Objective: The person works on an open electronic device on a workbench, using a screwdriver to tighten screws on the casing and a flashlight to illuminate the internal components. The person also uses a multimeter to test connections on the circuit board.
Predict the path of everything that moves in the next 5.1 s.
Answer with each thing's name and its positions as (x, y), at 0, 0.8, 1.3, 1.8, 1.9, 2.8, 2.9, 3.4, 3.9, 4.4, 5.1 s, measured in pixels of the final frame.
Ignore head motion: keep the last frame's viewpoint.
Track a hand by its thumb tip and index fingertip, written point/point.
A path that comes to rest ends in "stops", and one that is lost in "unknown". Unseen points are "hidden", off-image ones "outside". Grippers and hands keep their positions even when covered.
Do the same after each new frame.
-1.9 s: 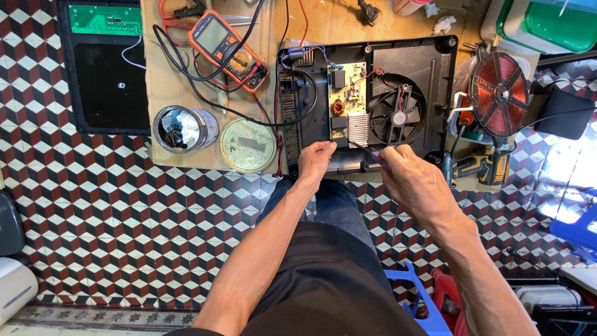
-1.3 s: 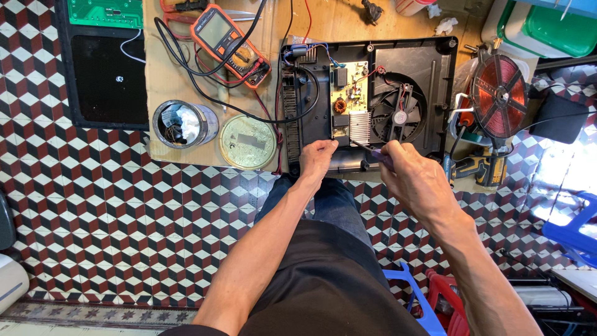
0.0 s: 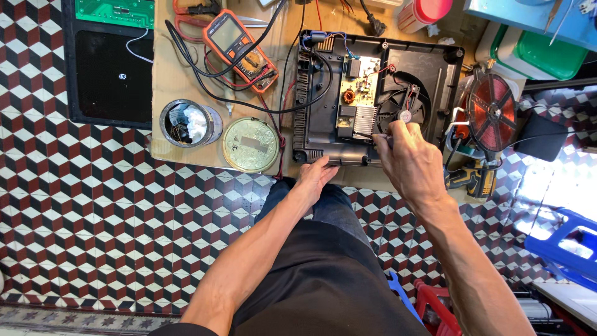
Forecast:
purple-handled screwdriver: (382, 140) (387, 140) (381, 140) (405, 149) (410, 154) (350, 193) (329, 196) (278, 191) (290, 186) (293, 185) (295, 186)
left hand: (326, 157)/(330, 160) (329, 156)/(330, 162) (328, 157)/(332, 163) (341, 140)/(343, 138) (341, 134)/(345, 135) (299, 146)/(308, 147) (283, 151)/(291, 152) (241, 172)/(252, 168) (225, 154)/(221, 145) (226, 148)/(223, 146) (248, 140)/(241, 127)
right hand: (378, 142)/(393, 135) (382, 142)/(405, 140) (378, 143)/(393, 121) (407, 155)/(418, 148) (416, 162)/(425, 156) (355, 202)/(357, 191) (335, 210)/(337, 194) (284, 202)/(285, 190) (296, 196)/(295, 186) (299, 196)/(299, 186) (301, 197)/(300, 188)

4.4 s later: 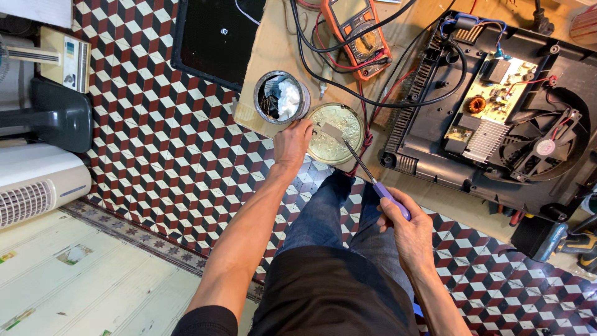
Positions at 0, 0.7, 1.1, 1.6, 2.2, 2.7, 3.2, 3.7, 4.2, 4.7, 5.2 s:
left hand: (311, 127)/(309, 124) (336, 124)/(332, 109) (339, 111)/(336, 108) (340, 104)/(338, 105) (342, 113)/(340, 110) (343, 107)/(341, 108) (337, 133)/(336, 131) (322, 144)/(319, 138) (322, 147)/(324, 143) (315, 147)/(321, 148) (330, 154)/(334, 154)
right hand: (385, 202)/(384, 190) (388, 203)/(386, 192) (390, 205)/(389, 193) (395, 206)/(393, 194) (396, 205)/(394, 192) (397, 205)/(395, 192) (394, 205)/(392, 193) (389, 204)/(387, 192) (388, 204)/(386, 191) (385, 204)/(383, 192) (380, 208)/(379, 196)

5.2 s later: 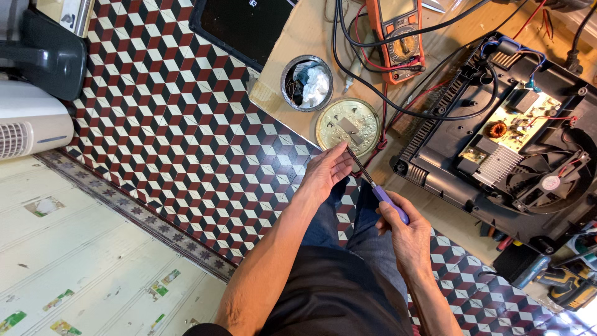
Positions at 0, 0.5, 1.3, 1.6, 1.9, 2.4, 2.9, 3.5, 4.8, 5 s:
purple-handled screwdriver: (379, 191) (393, 200) (449, 231) (447, 229) (439, 218) (446, 224) (464, 240) (509, 299) outside outside
left hand: (342, 146)/(345, 148) (352, 152)/(357, 155) (423, 156)/(429, 158) (445, 160)/(455, 161) (447, 169)/(461, 156) (448, 167)/(458, 156) (444, 161)/(448, 155) (463, 204)/(465, 209) outside outside
right hand: (384, 206)/(384, 195) (399, 217)/(400, 205) (449, 250)/(454, 233) (451, 246)/(446, 229) (435, 233)/(442, 215) (438, 237)/(451, 220) (454, 252)/(475, 239) (501, 255)/(519, 251) outside outside

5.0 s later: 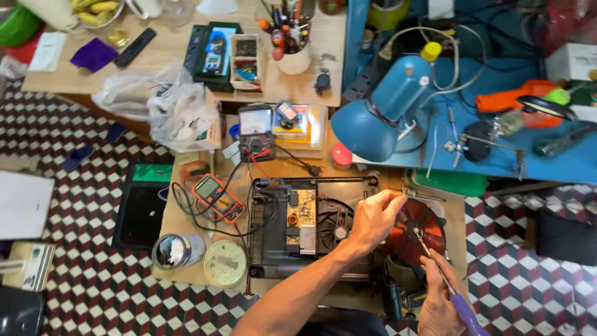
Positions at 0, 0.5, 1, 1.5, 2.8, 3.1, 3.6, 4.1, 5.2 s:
purple-handled screwdriver: (456, 299) (392, 280) (360, 311) (342, 309) (328, 287) (325, 286) (323, 284) (324, 283) (333, 274)
small black flashlight: (286, 113) (264, 132) (244, 148) (250, 263) (272, 267) (273, 269) (270, 267) (265, 263) (253, 256)
left hand: (397, 197)/(398, 198) (287, 127)/(302, 106) (281, 168)/(276, 154) (277, 274)/(271, 255) (299, 281)/(287, 264) (299, 283)/(286, 263) (299, 283)/(288, 266) (295, 279)/(283, 265) (288, 274)/(280, 257)
right hand: (429, 268)/(424, 257) (370, 248)/(371, 236) (344, 275)/(345, 263) (323, 285)/(324, 274) (309, 272)/(310, 265) (307, 271)/(307, 264) (305, 270)/(306, 263) (305, 270)/(306, 262) (312, 265)/(312, 260)

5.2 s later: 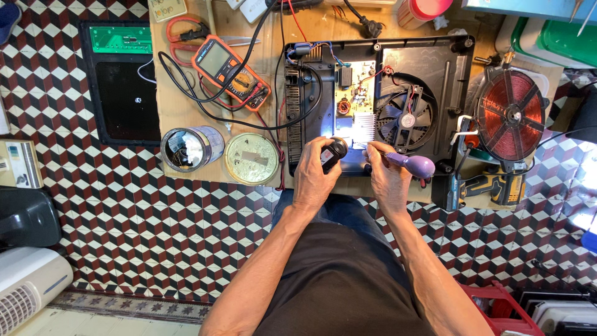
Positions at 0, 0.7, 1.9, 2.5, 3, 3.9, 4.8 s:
purple-handled screwdriver: (399, 160) (398, 157) (384, 153) (383, 164) (377, 156) stops
small black flashlight: (333, 153) (332, 154) (329, 160) (331, 164) (331, 165) (323, 156) (319, 133)
left hand: (337, 162)/(328, 142) (337, 163)/(327, 143) (335, 166)/(325, 148) (337, 170)/(327, 152) (337, 169)/(328, 152) (327, 164)/(318, 144) (319, 146)/(319, 123)
right hand: (370, 150)/(368, 144) (369, 148)/(368, 143) (362, 150)/(368, 143) (360, 159)/(382, 136) (372, 159)/(384, 146) (375, 161)/(397, 145) (368, 159)/(384, 141)

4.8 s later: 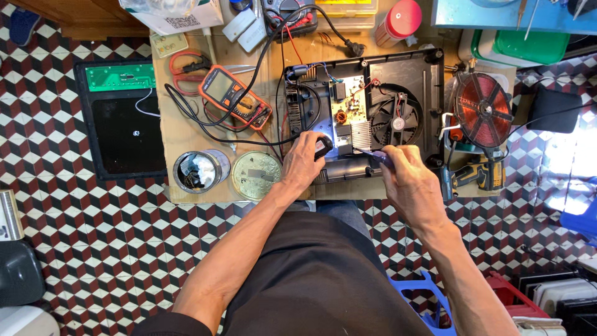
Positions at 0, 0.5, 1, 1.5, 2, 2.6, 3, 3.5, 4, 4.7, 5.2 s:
purple-handled screwdriver: (381, 157) (377, 159) (374, 159) (377, 156) (378, 157) (378, 153) (374, 157) (371, 156) (364, 150) (369, 154) (385, 146)
small black flashlight: (322, 147) (323, 144) (322, 145) (318, 148) (321, 151) (323, 155) (322, 153) (321, 154) (324, 156) (326, 133) (347, 120)
left hand: (322, 158)/(321, 137) (322, 158)/(322, 135) (320, 157)/(321, 134) (319, 158)/(316, 136) (322, 163)/(320, 140) (320, 167)/(323, 144) (318, 168)/(323, 144) (322, 166)/(318, 146) (324, 166)/(320, 147) (328, 145)/(322, 123) (348, 133)/(347, 108)
right hand: (377, 162)/(388, 146) (370, 167)/(387, 159) (370, 166)/(385, 163) (373, 161)/(391, 158) (370, 162)/(394, 164) (374, 158)/(396, 154) (378, 170)/(388, 151) (374, 166)/(383, 153) (365, 161)/(372, 148) (364, 171)/(375, 147) (379, 162)/(391, 140)

